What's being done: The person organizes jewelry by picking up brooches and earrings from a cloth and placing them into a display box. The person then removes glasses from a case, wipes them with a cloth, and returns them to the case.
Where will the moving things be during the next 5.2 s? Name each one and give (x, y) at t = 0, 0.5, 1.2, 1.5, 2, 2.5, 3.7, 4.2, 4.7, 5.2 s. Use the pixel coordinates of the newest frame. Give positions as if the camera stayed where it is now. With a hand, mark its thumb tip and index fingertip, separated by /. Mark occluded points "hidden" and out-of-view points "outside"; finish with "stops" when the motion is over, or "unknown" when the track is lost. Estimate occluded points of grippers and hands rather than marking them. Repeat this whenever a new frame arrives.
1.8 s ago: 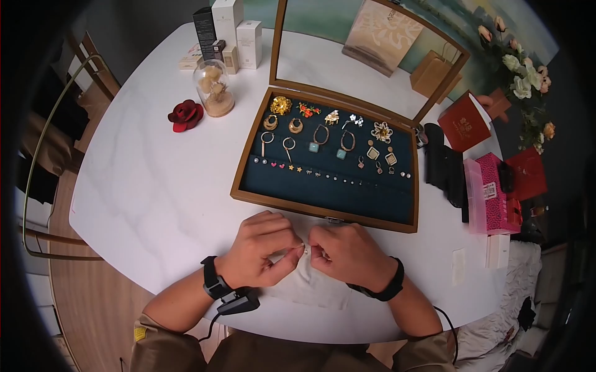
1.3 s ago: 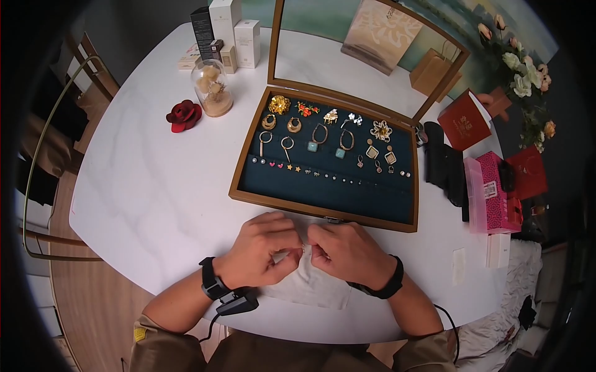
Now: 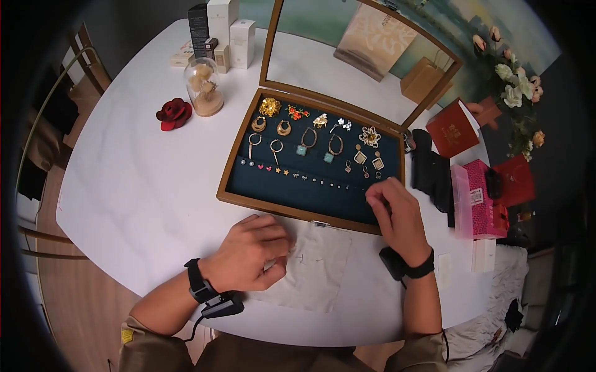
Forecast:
small silver stud earring: (367, 193) (352, 187) stops
small silver stud earring: (302, 256) (302, 256) (302, 256) (302, 256) (302, 256) hidden hidden hidden (287, 247) (292, 254)
small gold stud earring: hidden hidden hidden hidden (276, 228) (284, 241) (275, 229) (276, 228) (285, 236) (287, 239)
left hand: (275, 260)/(280, 255) (278, 261)/(280, 258) (279, 261)/(281, 257) (286, 261)/(288, 260) (267, 237)/(269, 239) (271, 246)/(274, 249) (268, 236)/(268, 240) (267, 236)/(268, 240) (276, 241)/(279, 244) (285, 250)/(286, 256)
right hand: (374, 200)/(373, 196) (359, 189)/(359, 186) (368, 195)/(365, 187) (328, 248)/(323, 239) (336, 251)/(325, 239) (357, 218)/(371, 186) (301, 256)/(296, 252) (297, 252)/(298, 250) (296, 259)/(297, 255) (300, 255)/(295, 250)

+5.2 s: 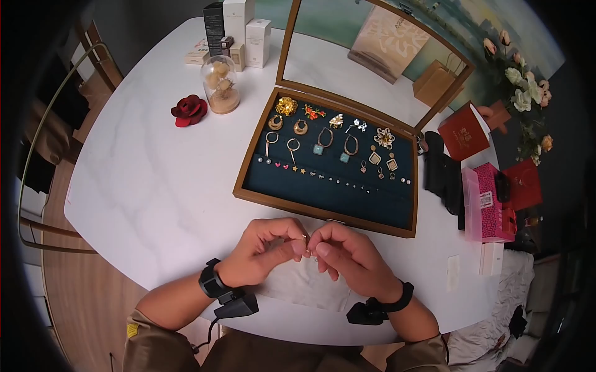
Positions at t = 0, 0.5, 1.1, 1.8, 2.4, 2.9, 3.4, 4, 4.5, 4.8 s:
small silver stud earring: (309, 251) (311, 246) (388, 193) (378, 192) stops
small gold stud earring: (304, 236) (310, 238) (305, 233) (304, 233) (304, 235) (303, 235) (311, 247) (322, 262) (322, 265) (361, 224)
left hand: (302, 247)/(303, 253) (303, 244)/(307, 250) (300, 243)/(302, 247) (300, 243)/(301, 248) (299, 244)/(300, 251) (299, 244)/(301, 250) (303, 251)/(306, 253) (315, 266)/(320, 265) (314, 271)/(321, 268) (313, 265)/(320, 259)
right hand: (317, 253)/(312, 248) (315, 249)/(319, 246) (392, 195)/(394, 192) (382, 194)/(386, 193) (388, 192)/(389, 188) (380, 195)/(381, 192) (388, 198)/(388, 194) (326, 269)/(330, 263) (329, 269)/(331, 266) (364, 230)/(366, 224)

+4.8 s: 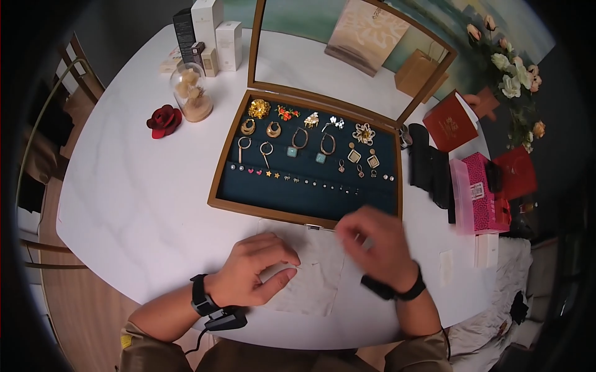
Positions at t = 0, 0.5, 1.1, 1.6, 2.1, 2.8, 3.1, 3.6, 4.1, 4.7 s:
small gold stud earring: (337, 229) (369, 191) (364, 193) stops
tiny silver stud earring: (315, 263) (315, 263) (315, 263) (315, 263) (315, 263) (318, 262) (319, 262) (321, 261) (312, 265) (299, 267)
left hand: (291, 273)/(296, 267) (285, 266)/(291, 260) (273, 255)/(285, 250) (260, 267)/(274, 254) (276, 265)/(279, 254) (281, 266)/(285, 259) (291, 276)/(296, 270) (290, 274)/(288, 269) (288, 272)/(284, 267) (291, 275)/(295, 265)
right hand: (342, 234)/(343, 229) (373, 193)/(376, 190) (371, 198)/(372, 196) (333, 265)/(335, 264) (329, 264)/(328, 261) (322, 264)/(324, 263) (320, 264)/(324, 262) (328, 265)/(331, 262) (318, 269)/(324, 265) (306, 271)/(311, 269)

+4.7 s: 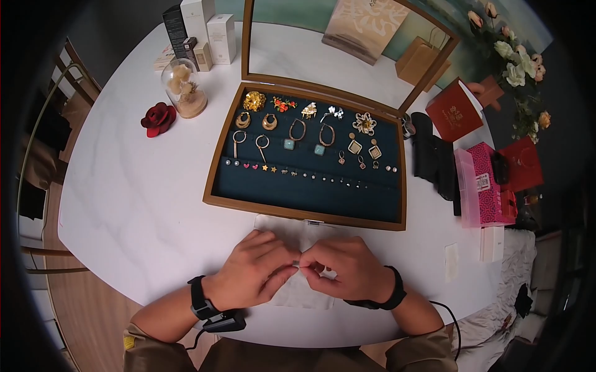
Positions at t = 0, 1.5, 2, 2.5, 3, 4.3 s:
tiny silver stud earring: (298, 265) (297, 269) (300, 267) (301, 266) (381, 188) (374, 190)
left hand: (290, 273)/(294, 262) (291, 270)/(294, 267) (292, 271)/(293, 267) (292, 270)/(294, 267) (290, 265)/(293, 260) (286, 264)/(296, 242)
right hand: (306, 269)/(310, 267) (299, 273)/(305, 268) (304, 268)/(310, 265) (307, 269)/(311, 266) (386, 192)/(390, 188) (317, 262)/(319, 254)

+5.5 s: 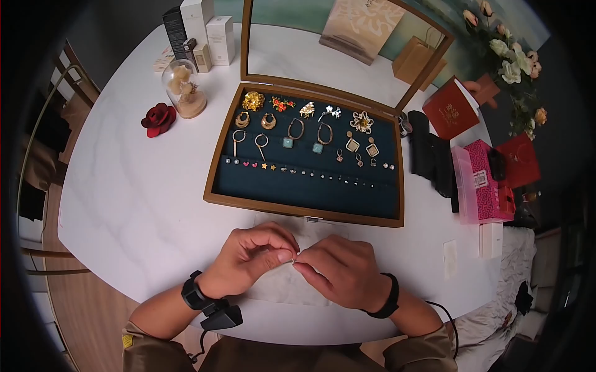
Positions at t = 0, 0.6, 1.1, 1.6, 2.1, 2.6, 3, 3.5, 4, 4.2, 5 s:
tiny silver stud earring: (294, 260) (297, 260) (298, 261) (297, 263) (334, 234) (386, 184) (381, 186) (385, 183) (379, 186) stops
left hand: (287, 254)/(293, 255) (291, 260)/(293, 260) (293, 264)/(294, 261) (291, 266)/(293, 264) (285, 257)/(289, 251) (286, 263)/(291, 249) (288, 269)/(293, 247) (289, 270)/(294, 246) (268, 263)/(284, 247) (277, 264)/(282, 251) (269, 259)/(273, 251)
right hand: (300, 267)/(304, 260) (302, 265)/(306, 260) (303, 264)/(308, 260) (305, 267)/(308, 264) (337, 243)/(338, 238) (391, 185)/(392, 184) (387, 188)/(388, 188) (392, 185)/(391, 183) (389, 194)/(384, 188) (389, 198)/(383, 189) (392, 201)/(385, 190)

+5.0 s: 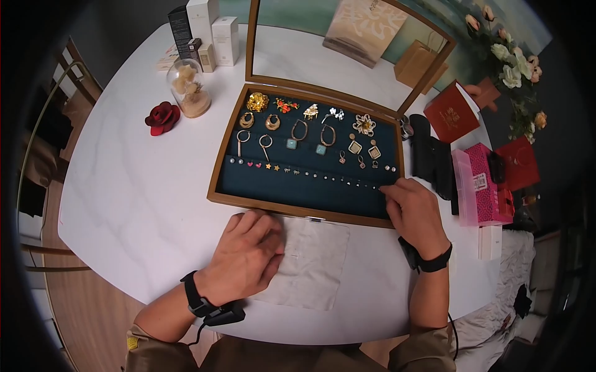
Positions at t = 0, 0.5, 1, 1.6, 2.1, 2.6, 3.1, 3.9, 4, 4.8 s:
thin silver stud earring: (294, 256) (294, 256) (294, 256) (294, 256) (297, 256) (300, 257) (298, 260) (298, 265) (306, 265) (398, 189)
left hand: (272, 259)/(276, 251) (270, 261)/(277, 251) (278, 262)/(278, 254) (277, 260)/(279, 252) (269, 264)/(278, 254) (280, 257)/(284, 249) (290, 262)/(292, 257) (292, 269)/(294, 265) (292, 267)/(293, 263) (280, 260)/(293, 257)
right hand: (393, 202)/(387, 192) (393, 200)/(389, 188) (346, 241)/(349, 234) (315, 268)/(318, 260) (311, 266)/(311, 265) (304, 263)/(309, 257) (306, 269)/(301, 261) (311, 270)/(310, 266) (316, 268)/(316, 265) (405, 193)/(406, 190)

